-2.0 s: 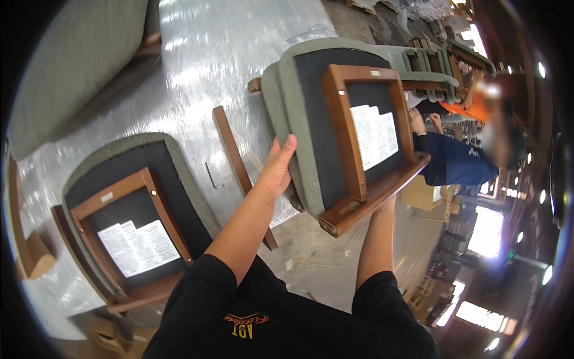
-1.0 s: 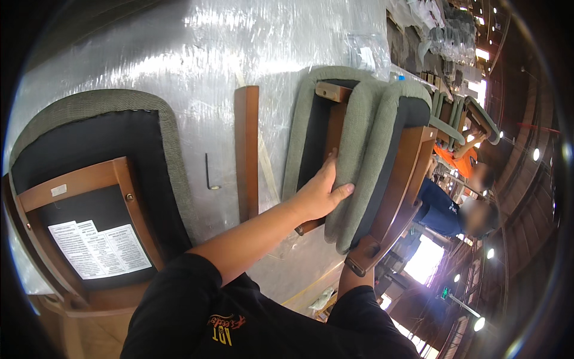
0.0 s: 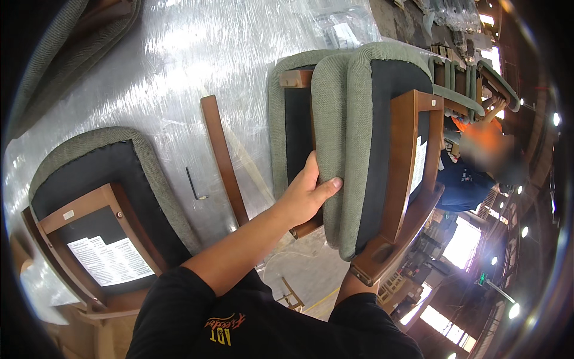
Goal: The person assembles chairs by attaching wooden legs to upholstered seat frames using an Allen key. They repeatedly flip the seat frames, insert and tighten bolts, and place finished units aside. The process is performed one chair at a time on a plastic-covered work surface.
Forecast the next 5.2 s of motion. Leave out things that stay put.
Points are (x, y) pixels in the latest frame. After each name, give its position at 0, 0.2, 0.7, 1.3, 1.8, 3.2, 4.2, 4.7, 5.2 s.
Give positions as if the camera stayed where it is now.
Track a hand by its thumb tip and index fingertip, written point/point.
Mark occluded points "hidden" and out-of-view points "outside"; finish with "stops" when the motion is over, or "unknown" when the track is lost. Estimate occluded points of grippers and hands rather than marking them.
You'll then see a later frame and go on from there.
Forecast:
pair of green upholstered seats, cushions together: (377, 157) (374, 154) (373, 158) (387, 161) stops
green upholstered seat with wooden frame: (108, 224) (108, 224) (108, 224) (108, 224) (109, 226) (102, 236) (99, 255) (102, 240) (98, 240)
Allen key: (193, 186) (193, 186) (193, 186) (193, 186) (202, 170) (170, 286) (170, 282) (107, 305) (91, 319)
left hand: (339, 180)/(334, 150) (332, 181)/(325, 147) (329, 185)/(323, 151) (286, 216)/(290, 197) (135, 295)/(129, 284) (153, 287)/(146, 270) (127, 276)/(121, 261) (108, 285)/(80, 263) (112, 278)/(78, 253)
right hand: (388, 214)/(382, 211) (375, 227)/(369, 224) (378, 222)/(373, 219) (295, 260)/(293, 261) (205, 180)/(214, 174) (181, 276)/(185, 274) (169, 271)/(177, 274) (107, 299)/(121, 297) (91, 317)/(100, 310)

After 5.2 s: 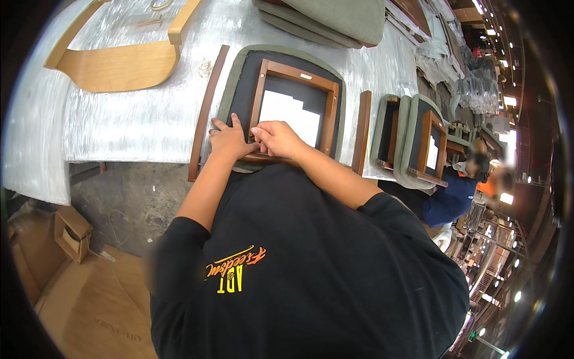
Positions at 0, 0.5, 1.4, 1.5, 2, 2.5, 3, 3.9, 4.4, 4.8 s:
Allen key: (253, 135) (246, 139) (248, 132) (255, 106) (269, 66) (265, 65) (264, 71) (270, 62) (349, 89) (339, 95)
left hand: (255, 145)/(230, 115) (254, 140)/(232, 113) (255, 141)/(232, 114) (259, 135)/(232, 110) (268, 88)/(248, 70) (267, 90)/(249, 71) (266, 89)/(250, 69) (266, 87)/(250, 69) (258, 89)/(251, 67) (254, 89)/(247, 68)
right hand: (251, 135)/(257, 142) (246, 140)/(252, 141) (252, 131)/(260, 134) (258, 105)/(263, 113) (272, 62)/(270, 74) (273, 61)/(268, 71) (267, 71)/(279, 77) (279, 50)/(273, 67) (351, 83)/(346, 95) (342, 90)/(338, 100)

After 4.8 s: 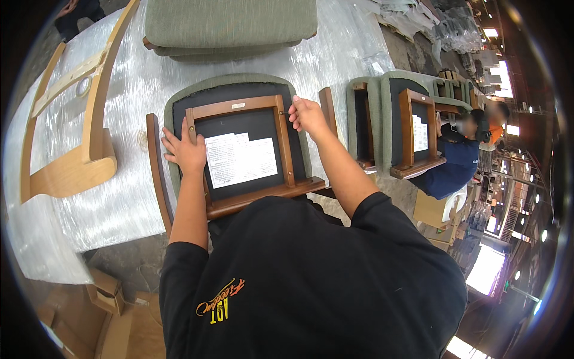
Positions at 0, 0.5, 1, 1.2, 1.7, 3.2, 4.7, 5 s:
green upholstered seat with wooden frame: (239, 144) (239, 143) (239, 143) (238, 143) (238, 142) (238, 145) (229, 149) (228, 149)
Allen key: (288, 111) (286, 111) (284, 109) (287, 110) (284, 113) (293, 162) (218, 173) (216, 177)
right hand: (291, 101)/(292, 113) (296, 98)/(287, 108) (283, 106)/(288, 115) (289, 101)/(286, 111) (297, 112)/(291, 110) (293, 164)/(295, 173) (208, 190)/(217, 193) (205, 194)/(212, 189)

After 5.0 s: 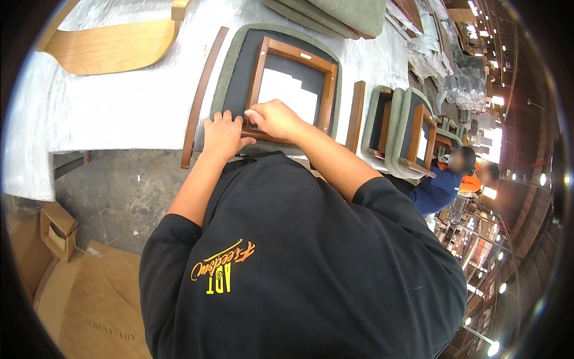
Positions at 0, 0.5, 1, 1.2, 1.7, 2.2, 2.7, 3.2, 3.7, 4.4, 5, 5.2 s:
green upholstered seat with wooden frame: (283, 88) (284, 91) (293, 96) (285, 101) (286, 104) (284, 92) stops
dark wooden L-shaped chair leg: (356, 118) (356, 118) (356, 118) (356, 118) (356, 118) (350, 127) (397, 196) (342, 152) (327, 133) (342, 144) stops
dark wooden L-shaped chair leg: (200, 97) (200, 97) (200, 97) (200, 97) (200, 97) (200, 97) (204, 75) (184, 72) (188, 73) (135, 76) (166, 132) (173, 128)
Allen key: (248, 116) (300, 107) (344, 103) stops
left hand: (252, 142)/(237, 124) (249, 143)/(237, 123) (296, 39)/(291, 30) (299, 39)/(287, 26) (300, 40)/(286, 27) (241, 82)/(237, 71) (221, 113)/(216, 109) (187, 113)/(178, 119) (190, 115)/(179, 119) (134, 155)/(123, 155) (184, 142)/(174, 119) (189, 142)/(182, 119)
right hand: (250, 116)/(254, 116) (303, 100)/(300, 106) (277, 144)/(284, 130) (268, 145)/(275, 138) (268, 146)/(277, 135) (346, 151)/(352, 156) (385, 199)/(387, 197) (342, 146)/(346, 141) (327, 146)/(335, 135) (334, 146)/(337, 142) (340, 148)/(341, 142) (341, 147)/(342, 143)

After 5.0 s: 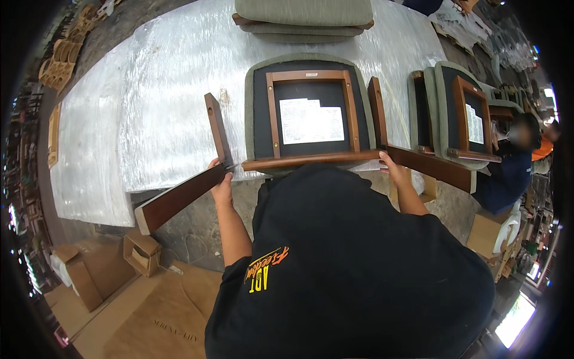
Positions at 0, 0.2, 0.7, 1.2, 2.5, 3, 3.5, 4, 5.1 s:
dark wooden L-shaped chair leg: (393, 148) (393, 148) (390, 150) (391, 150) (386, 154) (385, 155) (403, 153) (443, 129) (397, 133)
dark wooden L-shaped chair leg: (215, 171) (221, 167) (220, 164) (222, 163) (236, 160) (237, 162) (217, 162) (135, 137) (215, 120)
left hand: (231, 176)/(219, 160) (235, 176)/(225, 159) (232, 175)/(228, 156) (232, 172)/(227, 152) (249, 173)/(233, 155) (249, 172)/(231, 153) (223, 163)/(215, 153) (157, 177)/(151, 172) (231, 143)/(223, 138)
right hand: (382, 154)/(387, 147) (382, 153)/(387, 147) (382, 153)/(386, 148) (381, 153)/(382, 153) (373, 159)/(382, 147) (372, 159)/(380, 146) (392, 150)/(392, 145) (443, 150)/(450, 143) (352, 122)/(361, 131)

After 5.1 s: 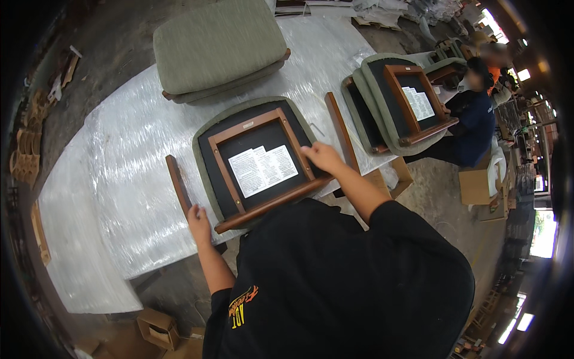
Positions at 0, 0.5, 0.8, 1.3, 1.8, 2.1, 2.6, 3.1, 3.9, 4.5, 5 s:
green upholstered seat with wooden frame: (258, 162) (267, 157) (329, 97) (460, 132) (424, 89) (412, 90) (412, 94) (421, 91) stops
green upholstered seat with wooden frame: (220, 45) (220, 45) (220, 45) (220, 45) (220, 45) (220, 45) (220, 45) (220, 45) (219, 31) (272, 155) (264, 172)
left hand: (203, 209)/(194, 205) (205, 199)/(208, 200) (199, 165)/(232, 185) (340, 55)/(362, 56) (396, 69)/(390, 74) (391, 71)/(385, 78) (392, 78)/(390, 85) (301, 64)/(300, 63) (151, 66)/(160, 69) (194, 169)/(186, 162) (215, 198)/(201, 194)
right hand: (304, 151)/(315, 155) (303, 164)/(318, 161) (380, 158)/(396, 161) (522, 123)/(500, 108) (453, 74)/(452, 82) (441, 75)/(440, 81) (443, 79)/(442, 81) (473, 117)/(473, 118) (378, 217)/(377, 222) (352, 133)/(333, 136) (314, 129)/(317, 128)

